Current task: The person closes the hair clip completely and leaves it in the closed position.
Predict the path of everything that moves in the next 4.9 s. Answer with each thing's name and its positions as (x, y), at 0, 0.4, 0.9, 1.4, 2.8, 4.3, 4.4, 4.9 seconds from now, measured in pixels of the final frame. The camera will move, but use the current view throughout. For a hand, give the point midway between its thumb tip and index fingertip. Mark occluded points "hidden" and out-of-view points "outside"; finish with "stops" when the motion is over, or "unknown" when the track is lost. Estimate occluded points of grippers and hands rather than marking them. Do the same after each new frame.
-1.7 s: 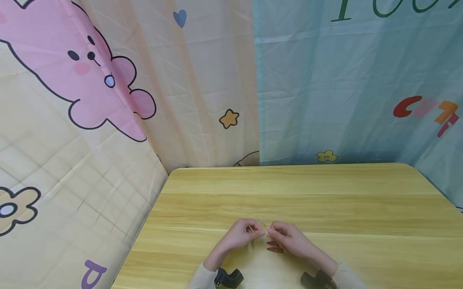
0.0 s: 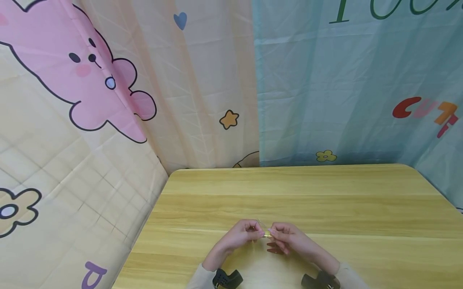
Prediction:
yellow snap hair clip: (267, 234) (268, 233) (268, 232) (267, 232) (270, 229) (276, 225) stops
left hand: (261, 237) (261, 237) (262, 236) (262, 235) (263, 233) (242, 214) stops
right hand: (272, 239) (272, 239) (271, 238) (271, 238) (272, 233) (281, 227) stops

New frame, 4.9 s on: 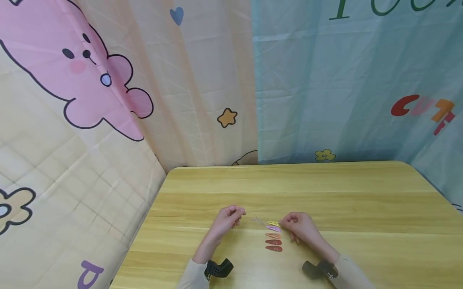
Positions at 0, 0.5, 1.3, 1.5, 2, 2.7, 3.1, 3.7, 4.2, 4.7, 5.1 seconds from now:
pale beige snap hair clip: (258, 221) (258, 221) (258, 221) (258, 221) (259, 221) (259, 222) (259, 222) (262, 222) (269, 228) stops
left hand: (243, 214) (248, 219) (252, 222) (253, 223) (253, 224) (252, 225) (252, 225) (254, 227) (261, 233) stops
right hand: (280, 226) (280, 225) (280, 224) (280, 225) (279, 225) (279, 225) (280, 224) (279, 224) (273, 227) stops

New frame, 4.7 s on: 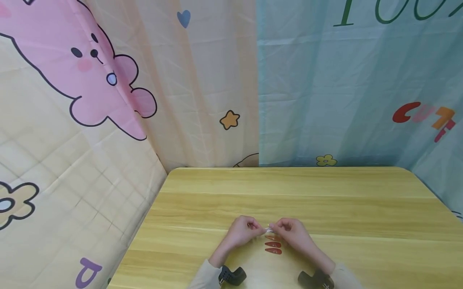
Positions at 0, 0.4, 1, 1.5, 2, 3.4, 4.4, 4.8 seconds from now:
pale beige snap hair clip: (269, 230) (269, 230) (268, 229) (268, 230) (268, 229) (269, 228) (270, 226) (272, 215)
left hand: (262, 234) (262, 231) (264, 231) (263, 233) (263, 232) (263, 232) (263, 229) (256, 221)
right hand: (271, 231) (271, 231) (271, 231) (271, 234) (272, 233) (272, 232) (273, 227) (277, 217)

